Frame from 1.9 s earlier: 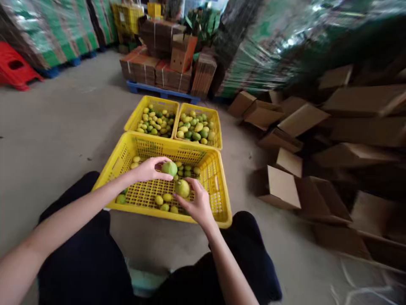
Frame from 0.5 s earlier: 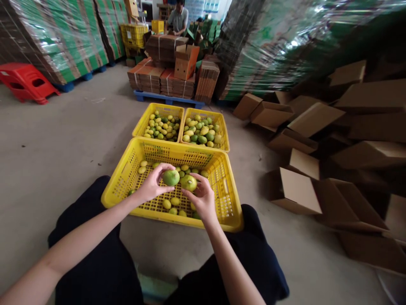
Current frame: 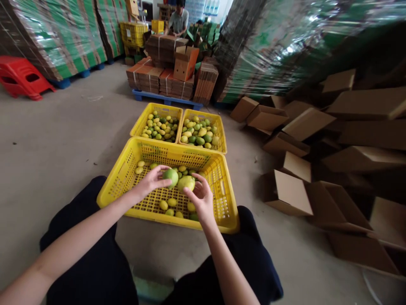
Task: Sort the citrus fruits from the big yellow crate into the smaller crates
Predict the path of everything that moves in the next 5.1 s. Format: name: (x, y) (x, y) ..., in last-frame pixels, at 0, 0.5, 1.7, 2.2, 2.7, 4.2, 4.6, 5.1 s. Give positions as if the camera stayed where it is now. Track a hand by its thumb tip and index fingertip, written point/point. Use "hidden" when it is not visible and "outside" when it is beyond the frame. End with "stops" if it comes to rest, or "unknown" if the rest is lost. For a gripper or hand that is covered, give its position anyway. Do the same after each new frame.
light green citrus fruit: (170, 178) (171, 176) (168, 173) (173, 172) (172, 171) (181, 185) (186, 194) (190, 184)
yellow-green lemon: (186, 184) (187, 181) (183, 178) (186, 180) (184, 179) hidden (176, 187) (172, 178)
left hand: (173, 182)/(173, 172) (174, 184)/(172, 170) (174, 181)/(171, 165) (170, 172)/(170, 168) (170, 172)/(172, 167) (178, 184)/(176, 182) (176, 189)/(175, 181) (177, 185)/(177, 172)
right hand: (183, 187)/(190, 176) (185, 184)/(195, 176) (181, 185)/(184, 174) (193, 180)/(190, 179) (188, 180)/(185, 178) (177, 187)/(181, 172) (182, 198)/(178, 172) (180, 182)/(187, 181)

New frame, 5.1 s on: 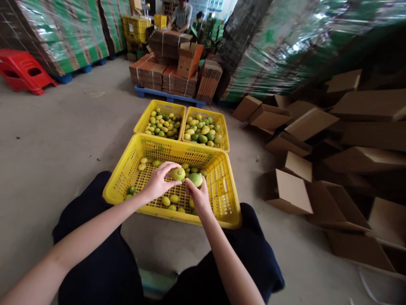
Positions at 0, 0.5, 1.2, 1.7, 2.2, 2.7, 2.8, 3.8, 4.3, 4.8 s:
light green citrus fruit: (195, 180) (194, 179) (195, 174) (190, 173) (197, 187) (192, 190) (193, 190) (200, 186) (219, 187) (200, 196)
yellow-green lemon: (178, 174) (179, 173) (180, 172) (176, 169) (170, 182) (167, 185) (168, 185) (162, 177) (171, 160) hidden
left hand: (183, 181)/(183, 168) (181, 177)/(180, 166) (179, 178)/(179, 164) (178, 175)/(178, 164) (171, 172)/(177, 173) (167, 174)/(169, 174) (167, 175)/(169, 174) (174, 168)/(171, 173) (168, 154)/(173, 158) (164, 199)/(162, 198)
right hand: (186, 178)/(192, 177) (185, 183)/(196, 177) (190, 182)/(197, 168) (194, 177)/(192, 170) (199, 177)/(195, 177) (199, 178)/(194, 178) (199, 178)/(194, 178) (206, 177)/(204, 175) (223, 181)/(223, 176) (200, 186)/(198, 185)

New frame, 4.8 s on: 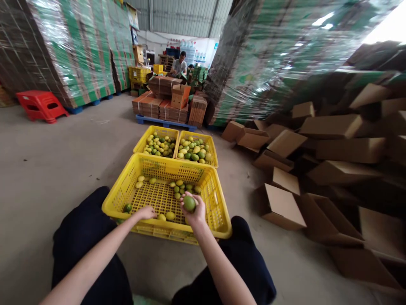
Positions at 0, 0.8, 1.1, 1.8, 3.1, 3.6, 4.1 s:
large yellow lemon: (162, 218) (162, 218) (162, 218) hidden (141, 166) (140, 160) (166, 186)
round yellow lemon: (170, 216) (170, 216) (170, 216) (170, 216) (161, 219) (165, 193) (189, 199)
left hand: (159, 212)/(156, 210) (156, 208)/(157, 213) (159, 209)/(158, 214) (167, 220)/(173, 215) (144, 156)/(147, 162) (145, 153)/(146, 155) (173, 193)/(172, 183)
right hand: (189, 194)/(187, 193) (210, 183)/(208, 179) (206, 191)/(206, 187) (208, 194)/(206, 197) (159, 204)/(163, 203) (158, 188)/(162, 186) (176, 191)/(178, 190)

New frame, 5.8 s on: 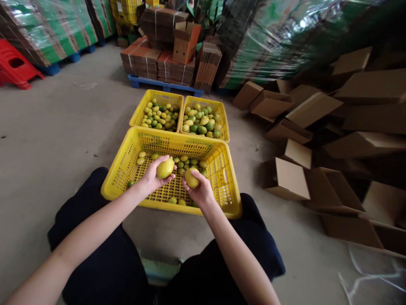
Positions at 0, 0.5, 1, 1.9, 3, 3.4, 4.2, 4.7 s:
large yellow lemon: (165, 169) (169, 169) (179, 166) (174, 168) (173, 162) (174, 162) (175, 173) (168, 173)
round yellow lemon: (192, 178) (189, 177) (196, 169) (190, 171) (188, 167) (192, 168) (192, 178) (196, 178)
left hand: (168, 156)/(171, 161) (165, 163)/(176, 166) (184, 178)/(179, 160) (181, 170)/(178, 160) (176, 166)/(174, 158) (178, 172)/(173, 156) (178, 164)/(176, 168) (171, 158)/(178, 164)
right hand: (190, 170)/(191, 171) (192, 169)/(190, 170) (190, 176)/(198, 165) (187, 173)/(187, 167) (195, 166)/(188, 168) (185, 175)/(194, 163) (196, 165)/(189, 173) (199, 163)/(189, 170)

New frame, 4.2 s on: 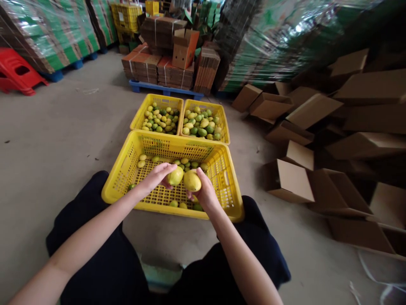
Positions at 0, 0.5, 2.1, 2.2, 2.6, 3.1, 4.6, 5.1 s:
large yellow lemon: (175, 175) (168, 176) hidden (155, 166) (158, 168) hidden hidden hidden
left hand: (178, 166)/(176, 170) (170, 160)/(178, 166) unknown
right hand: (196, 167)/(190, 175) (199, 165)/(189, 172) (169, 147)/(167, 151) (164, 163)/(164, 166) (176, 185)/(175, 185) (181, 191)/(179, 191) (196, 212)/(196, 203) unknown

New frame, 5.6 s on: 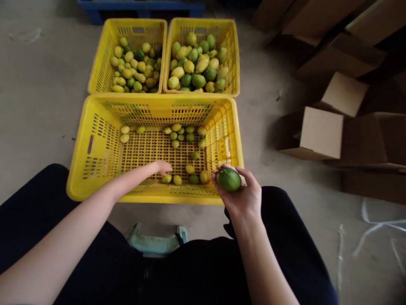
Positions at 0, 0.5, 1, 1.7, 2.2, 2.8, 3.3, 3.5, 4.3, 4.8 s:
dark green citrus fruit: (228, 180) (221, 174) (185, 154) (185, 174) (206, 167) (184, 117) (182, 130) (184, 132) (174, 123) (181, 134)
pale yellow lemon: (178, 180) (175, 179) (138, 196) (102, 222) (111, 214) (112, 147) (113, 146) (121, 145) (126, 128) (132, 145)
left hand: (174, 163)/(174, 163) (181, 177)/(180, 174) (139, 214)/(138, 189) (100, 259)/(108, 205) (90, 247)/(130, 187) (121, 163)/(121, 121) (106, 157)/(124, 126) (93, 134)/(134, 135) (108, 121)/(119, 118) (133, 139)/(138, 132)
right hand: (233, 167)/(222, 168) (231, 166)/(220, 164) (174, 191)/(169, 179) (117, 284)/(145, 257) (157, 264)/(160, 226) (142, 145)/(157, 117) (134, 158)/(151, 130) (142, 142)/(160, 131) (148, 135)/(152, 127) (124, 158)/(144, 140)

